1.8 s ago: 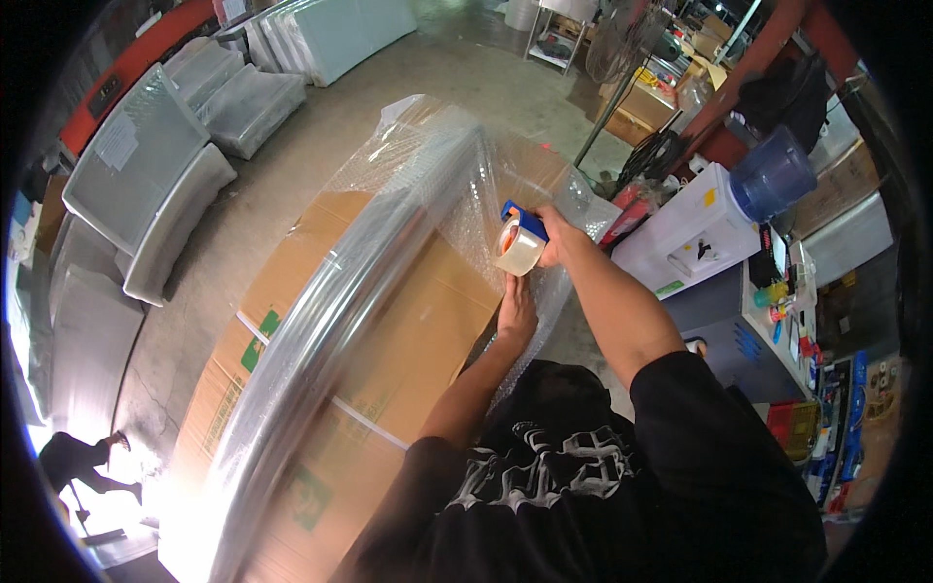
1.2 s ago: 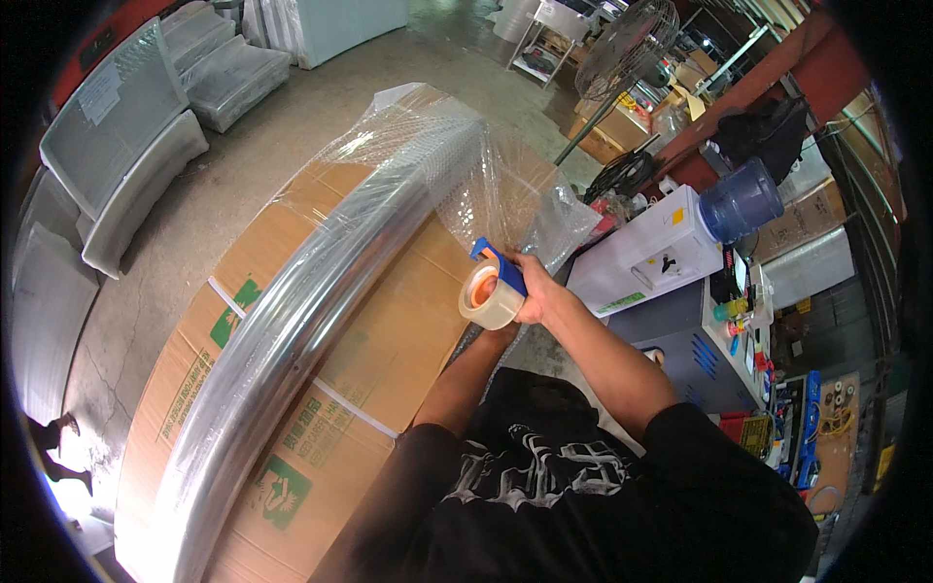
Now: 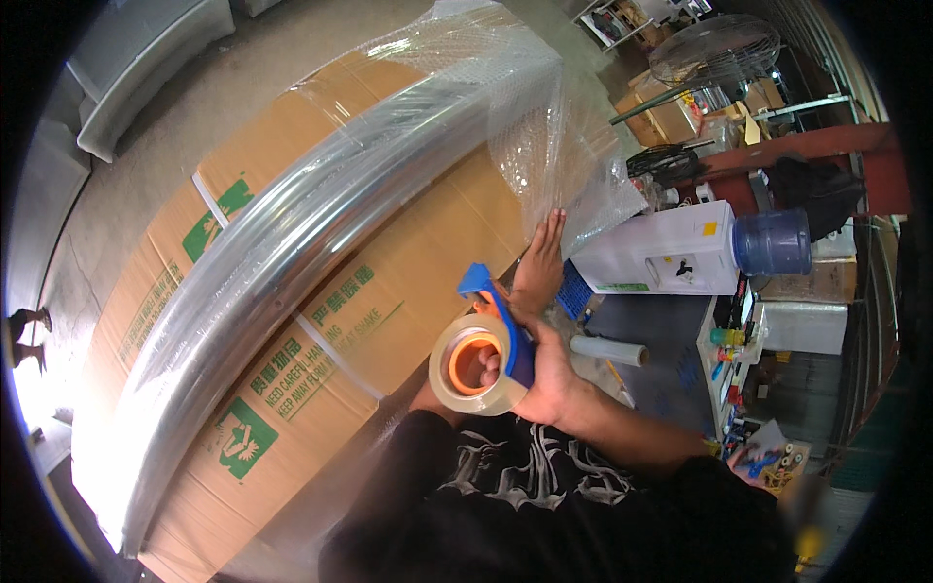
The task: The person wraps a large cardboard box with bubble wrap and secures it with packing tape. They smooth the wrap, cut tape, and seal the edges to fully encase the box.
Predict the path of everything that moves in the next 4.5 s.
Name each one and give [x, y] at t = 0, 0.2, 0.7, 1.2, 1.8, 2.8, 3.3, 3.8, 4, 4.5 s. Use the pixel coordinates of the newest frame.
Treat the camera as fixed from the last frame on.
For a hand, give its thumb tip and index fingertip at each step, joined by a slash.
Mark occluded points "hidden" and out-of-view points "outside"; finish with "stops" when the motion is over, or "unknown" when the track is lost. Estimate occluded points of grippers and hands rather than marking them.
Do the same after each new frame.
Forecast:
blue and orange tape dispenser: [483, 351] [466, 352] [445, 356] [455, 353] [503, 324] [575, 332] [604, 261] [611, 251] [605, 258] [582, 267]
left hand: [555, 260]/[556, 226] [568, 280]/[555, 241] [557, 306]/[526, 262] [497, 306]/[491, 257] [527, 319]/[463, 265] [463, 288]/[426, 277] [413, 271]/[373, 267] [528, 198]/[496, 162] [538, 223]/[517, 189] [528, 304]/[508, 297]
right hand: [520, 302]/[485, 326] [501, 306]/[469, 329] [492, 311]/[452, 336] [480, 307]/[452, 332] [497, 276]/[492, 290] [566, 286]/[559, 333] [610, 230]/[607, 264] [622, 223]/[613, 253] [616, 225]/[612, 260] [592, 238]/[579, 266]

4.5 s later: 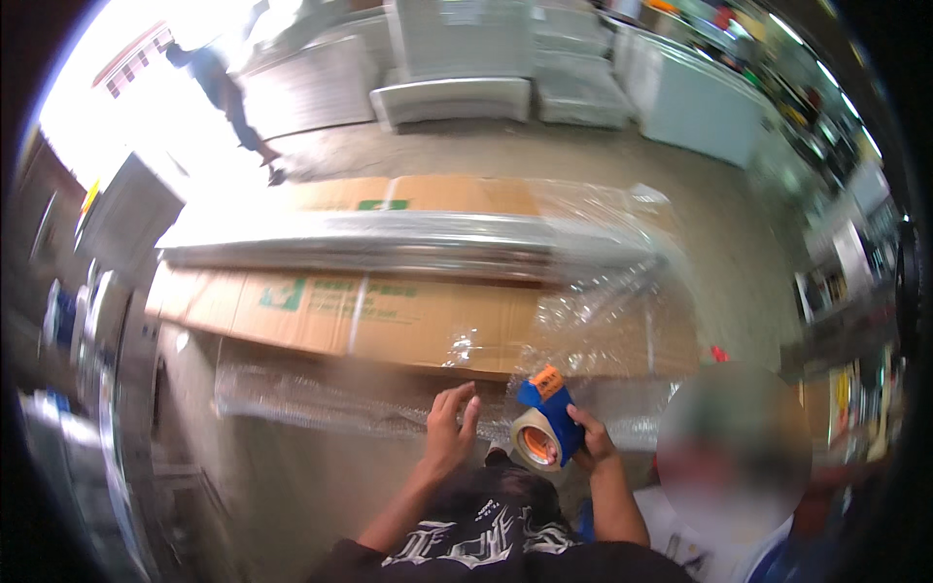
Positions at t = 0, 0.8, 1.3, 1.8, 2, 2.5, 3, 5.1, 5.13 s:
blue and orange tape dispenser: [545, 423] [640, 471] [737, 412] [712, 326] [718, 284] [659, 167] [542, 131] [438, 211] [438, 207]
clear bubble wrap sheet: [605, 291] [606, 294] [595, 297] [592, 283] [589, 268] [590, 268] [589, 262] [614, 235] [612, 234]
left hand: [476, 401]/[471, 386] [534, 229]/[526, 245] [506, 231]/[487, 254] [501, 254]/[488, 281] [510, 254]/[499, 283] [561, 266]/[555, 309] [558, 261]/[567, 301] [561, 216]/[584, 226] [564, 216]/[587, 228]
right hand: [572, 407]/[545, 423] [665, 472]/[638, 469] [753, 413]/[735, 415] [718, 311]/[710, 317] [723, 275]/[717, 280] [657, 158]/[656, 169] [536, 124]/[541, 132] [454, 203]/[426, 223] [451, 195]/[425, 218]

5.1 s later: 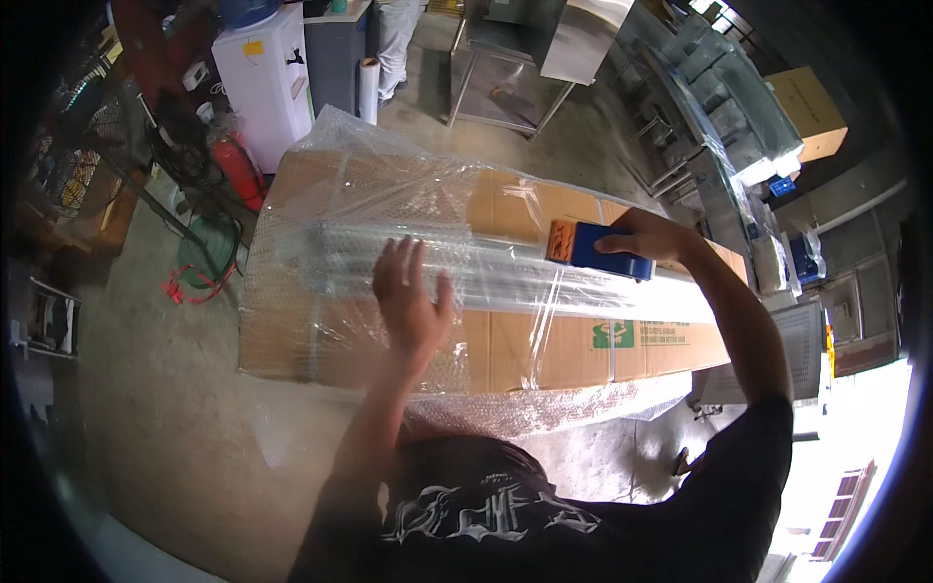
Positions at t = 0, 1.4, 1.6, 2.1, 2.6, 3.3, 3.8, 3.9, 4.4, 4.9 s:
blue and orange tape dispenser: [598, 249] [464, 241] [471, 243] [538, 253] [607, 269] [595, 275] [668, 323] [657, 391] [536, 524] [553, 552]
left hand: [446, 273]/[424, 242] [353, 221]/[334, 200] [351, 218]/[325, 194] [348, 221]/[325, 197] [526, 269]/[515, 231] [560, 292]/[555, 249] [562, 292]/[560, 245] [566, 294]/[563, 245] [546, 296]/[549, 250] [544, 253]/[523, 220]
right hand: [594, 253]/[601, 250] [453, 237]/[493, 242] [462, 239]/[500, 244] [531, 252]/[556, 252] [608, 269]/[619, 272] [580, 274]/[593, 261] [656, 328]/[679, 323] [649, 396]/[669, 398] [541, 518]/[534, 531] [562, 546]/[547, 559]

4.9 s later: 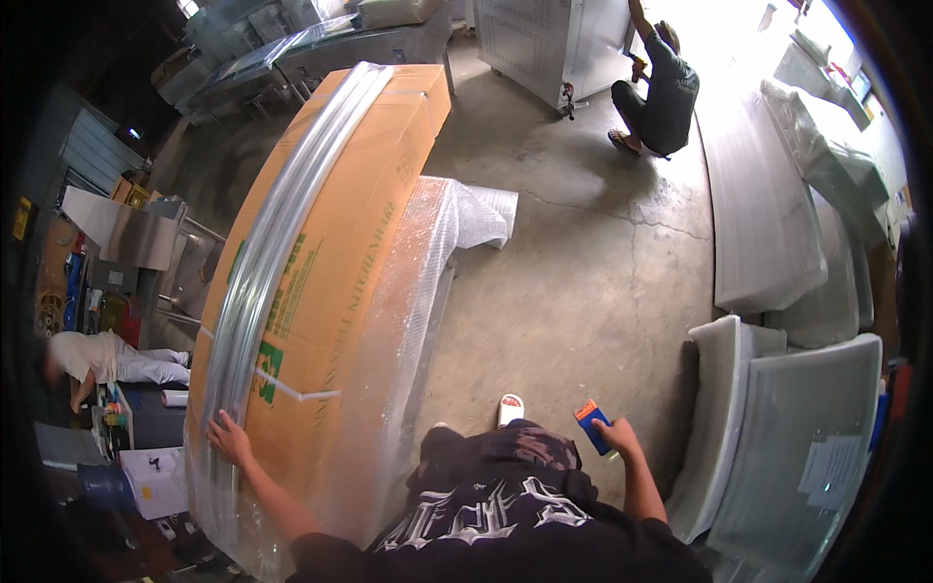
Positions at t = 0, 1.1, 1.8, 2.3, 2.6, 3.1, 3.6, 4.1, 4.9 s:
blue and orange tape dispenser: [596, 429] [605, 166] [385, 198] [237, 430] [178, 430] [190, 425] [188, 437] [186, 449] [186, 449]
clear bubble wrap sheet: [248, 503] [248, 503] [248, 503] [248, 503] [248, 503] [248, 503] [262, 505] [277, 487] [283, 485]
left hand: [223, 408]/[206, 414] [517, 83]/[505, 81] [487, 374]/[476, 383] [489, 523]/[484, 528] [472, 581]/[469, 582] outside outside outside/[296, 579] [300, 565]/[300, 549]
right hand: [591, 419]/[606, 434] [581, 131]/[592, 142] [392, 198]/[389, 192] [250, 443]/[236, 420] [189, 444]/[182, 423] [185, 436]/[176, 420] [392, 534]/[401, 536] outside/[380, 571] outside

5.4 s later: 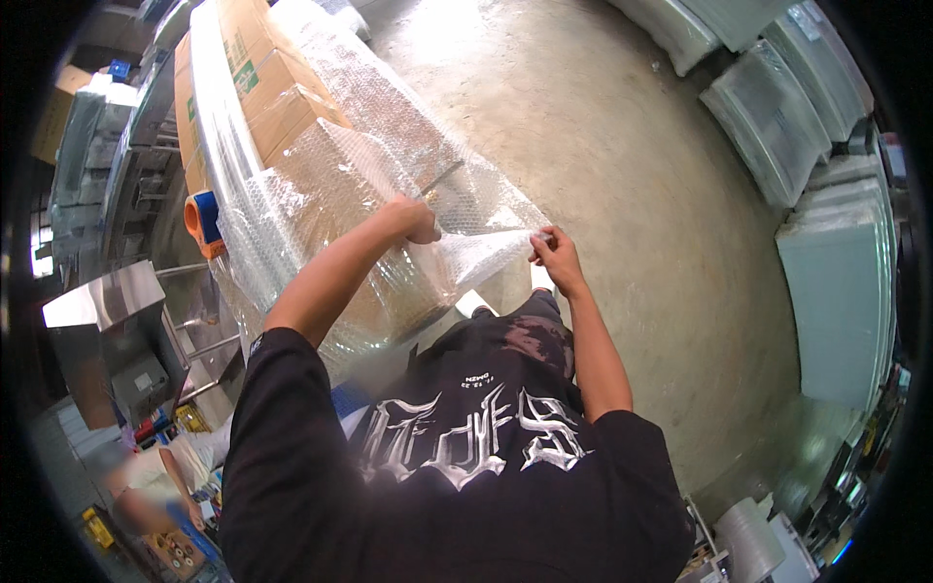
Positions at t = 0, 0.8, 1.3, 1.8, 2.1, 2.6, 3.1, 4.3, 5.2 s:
blue and orange tape dispenser: [204, 223] [204, 223] [204, 223] [204, 223] [204, 223] [204, 223] [204, 223] [209, 227] [368, 288]
clear bubble wrap sheet: [343, 226] [343, 230] [329, 244] [325, 245] [313, 247] [334, 249] [317, 260] [315, 274] [347, 252]
left hand: [434, 236]/[418, 233] [437, 288]/[426, 268] [419, 279]/[413, 255] [422, 278]/[417, 250] [412, 267]/[402, 240] [399, 339]/[413, 303] [435, 318]/[421, 308] [424, 304]/[427, 330] [397, 307]/[404, 331]
right hand: [529, 239]/[532, 235] [507, 224]/[511, 220] [455, 302]/[456, 290] [459, 289]/[472, 284] [434, 317]/[439, 310] [404, 362]/[414, 353] [426, 287]/[434, 276] [217, 222]/[203, 220] [381, 278]/[348, 304]

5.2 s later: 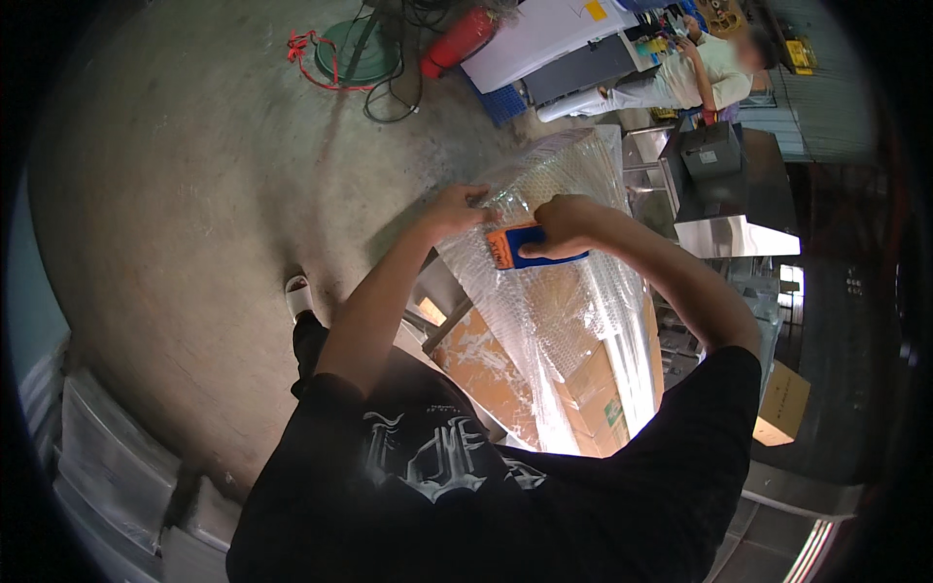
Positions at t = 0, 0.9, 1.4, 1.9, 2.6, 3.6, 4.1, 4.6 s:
blue and orange tape dispenser: [534, 243] [554, 232] [609, 251] [525, 304] [539, 243] [622, 297] [659, 328] [666, 300]
clear bubble wrap sheet: [539, 270] [551, 258] [549, 259] [523, 268] [529, 249] [563, 233] [581, 240] [566, 222]
left hand: [499, 219]/[485, 189] [508, 257]/[506, 226] [500, 271]/[500, 241] [474, 288]/[487, 278] [439, 231]/[424, 227] [515, 237]/[516, 168] [508, 207]/[527, 157] [601, 150]/[621, 138]
right hand: [528, 255]/[551, 230] [556, 233]/[571, 217] [602, 270]/[627, 253] [535, 324]/[554, 291] [542, 257]/[564, 229] [623, 290]/[621, 311] [661, 323]/[648, 343] [657, 292]/[660, 311]

